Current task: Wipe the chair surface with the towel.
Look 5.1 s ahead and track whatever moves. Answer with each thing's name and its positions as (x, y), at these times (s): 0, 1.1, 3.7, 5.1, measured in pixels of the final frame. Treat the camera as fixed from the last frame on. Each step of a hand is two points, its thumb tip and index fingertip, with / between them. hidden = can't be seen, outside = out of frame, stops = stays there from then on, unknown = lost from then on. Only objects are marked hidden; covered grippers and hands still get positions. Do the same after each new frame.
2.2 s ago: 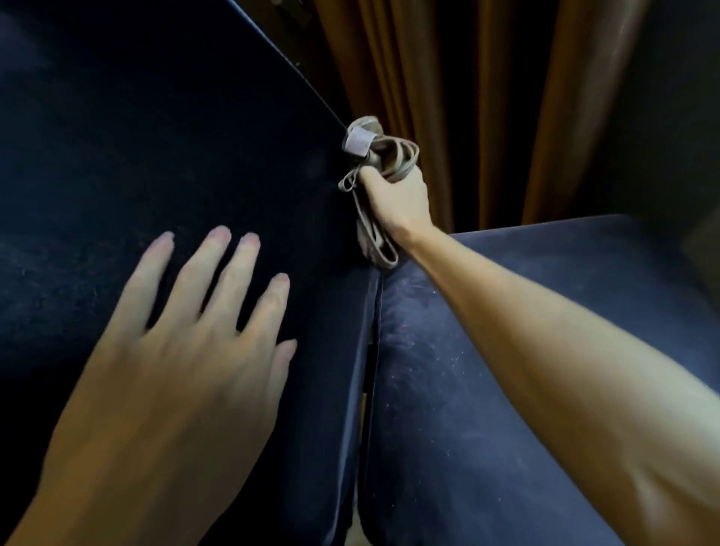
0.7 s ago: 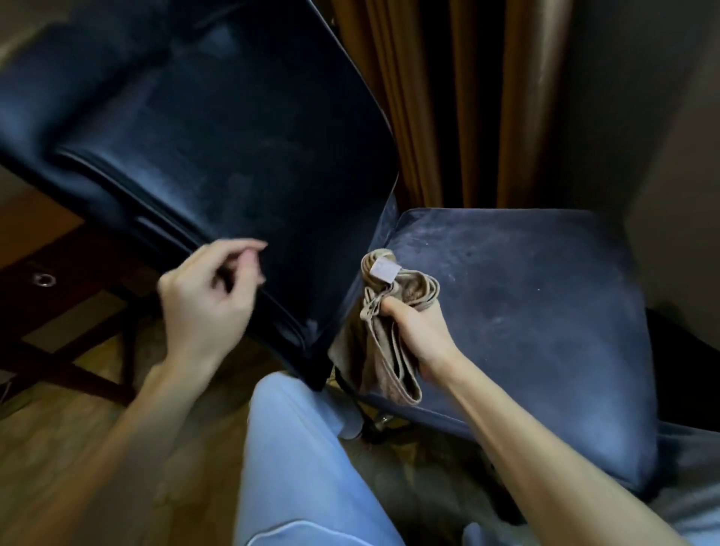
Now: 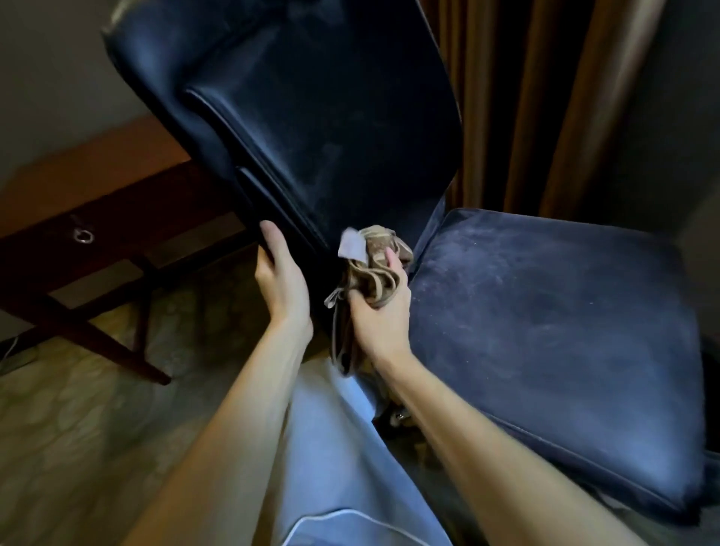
brown towel: (367, 281) (387, 299) (405, 309) hidden
left hand: (268, 223)/(260, 239) (271, 227)/(261, 229) (271, 238)/(266, 236) unknown
right hand: (352, 286)/(379, 248) (378, 284)/(387, 279) (399, 292)/(395, 293) unknown

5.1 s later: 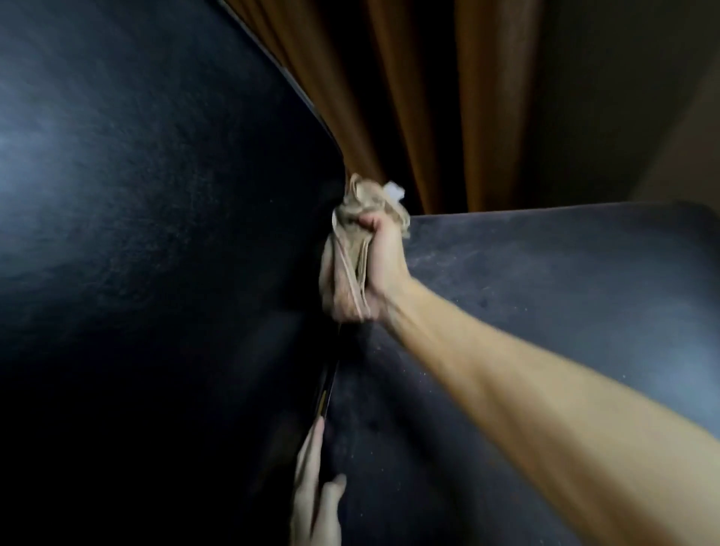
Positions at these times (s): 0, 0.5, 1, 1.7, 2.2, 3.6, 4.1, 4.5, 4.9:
brown towel: hidden hidden hidden (361, 199) (348, 311) (385, 272) (360, 368) (338, 452) (314, 543)

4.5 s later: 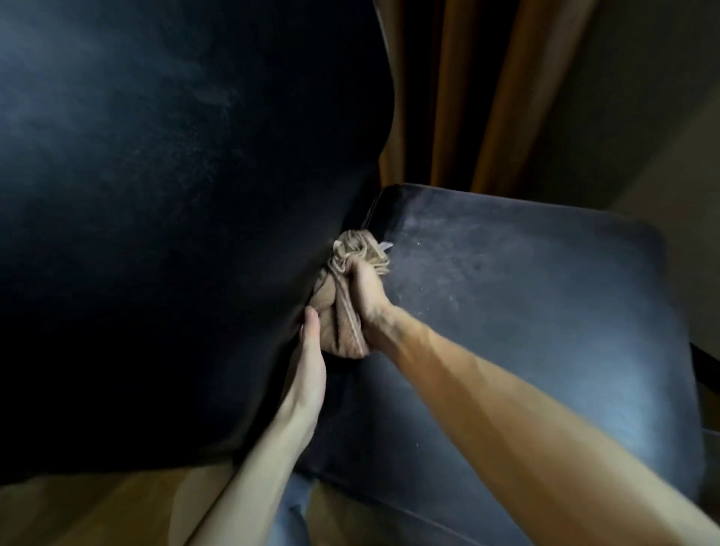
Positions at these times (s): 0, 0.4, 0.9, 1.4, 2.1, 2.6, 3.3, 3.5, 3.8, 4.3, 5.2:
brown towel: (353, 345) (320, 412) (423, 364) (355, 340) (345, 505) (349, 433) (324, 474) (325, 459) (365, 472) (370, 508) outside

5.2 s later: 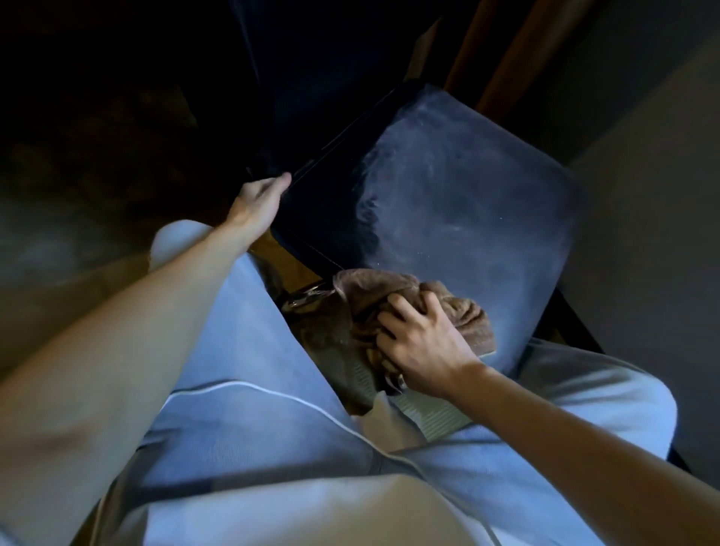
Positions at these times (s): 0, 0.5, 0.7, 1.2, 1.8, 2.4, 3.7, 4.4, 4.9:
brown towel: (405, 310) (358, 268) (367, 275) (388, 279) (457, 347) (445, 348) (490, 371) (457, 345) (323, 266)
left hand: (290, 178)/(291, 185) (297, 223)/(300, 246) (299, 223)/(300, 241) (306, 223)/(313, 246) (298, 205)/(285, 228) (297, 206)/(287, 230) (298, 208)/(286, 230) (290, 214)/(273, 225) (264, 204)/(298, 240)
right hand: (390, 345)/(389, 333) (340, 317)/(329, 298) (364, 328)/(350, 308) (380, 333)/(374, 318) (461, 395)/(461, 388) (435, 382)/(419, 366) (484, 404)/(466, 394) (437, 356)/(426, 347) (283, 278)/(283, 270)

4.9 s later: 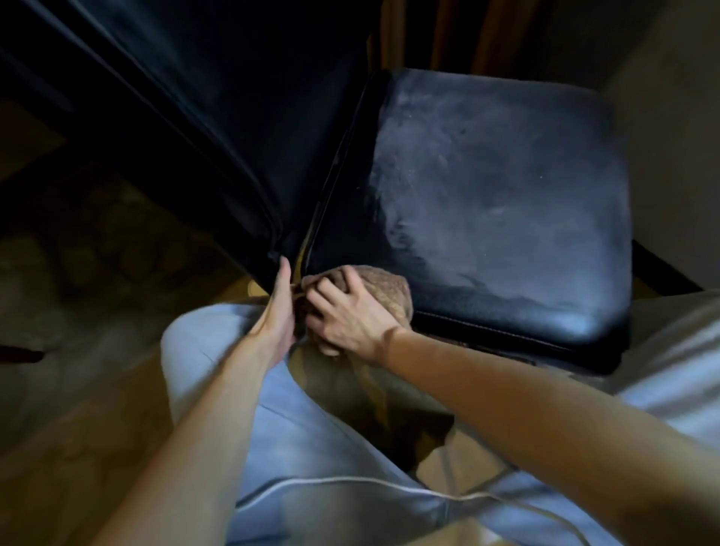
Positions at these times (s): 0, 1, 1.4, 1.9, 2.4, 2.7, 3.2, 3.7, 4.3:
brown towel: (360, 298) (372, 238) (453, 275) (638, 310) (450, 245) (531, 271) (640, 341) (609, 283) (366, 218)
left hand: (284, 257)/(328, 279) (323, 222)/(322, 220) (305, 213)/(319, 223) (323, 218)/(323, 229) (379, 228)/(365, 220) (397, 237)/(360, 218) (394, 237)/(363, 218) (380, 264)/(319, 228) (325, 254)/(311, 219)
right hand: (324, 324)/(322, 313) (350, 286)/(351, 251) (450, 328)/(453, 291) (620, 330)/(629, 313) (431, 302)/(448, 254) (516, 308)/(547, 287) (642, 320)/(636, 315) (581, 290)/(595, 280) (331, 239)/(350, 214)

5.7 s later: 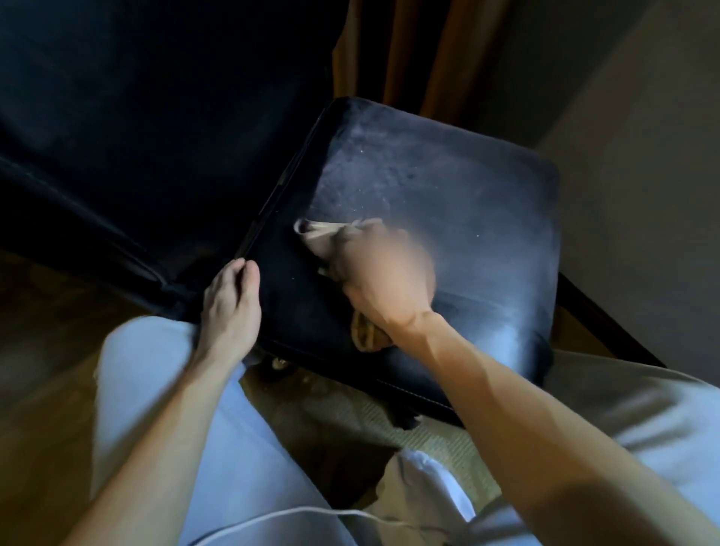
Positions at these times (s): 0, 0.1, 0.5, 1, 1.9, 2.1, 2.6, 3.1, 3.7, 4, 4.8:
brown towel: (362, 265) (409, 282) (539, 337) (497, 307) (300, 227) (343, 234) (534, 307) (533, 277) (278, 254) (283, 285) (236, 357)
left hand: (247, 265)/(241, 261) (250, 266)/(242, 262) (278, 267)/(247, 256) (296, 256)/(264, 233) (271, 259)/(257, 241) (267, 248)/(263, 236) (276, 248)/(264, 235) (269, 232)/(259, 231) (234, 233)/(252, 236) (232, 225)/(255, 230) (230, 228)/(254, 235)
right hand: (355, 287)/(355, 257) (404, 305)/(408, 275) (528, 350)/(542, 320) (492, 307)/(494, 282) (296, 255)/(293, 203) (352, 262)/(349, 217) (526, 330)/(549, 296) (522, 297)/(549, 257) (284, 280)/(279, 235) (290, 282)/(287, 238) (231, 363)/(209, 336)

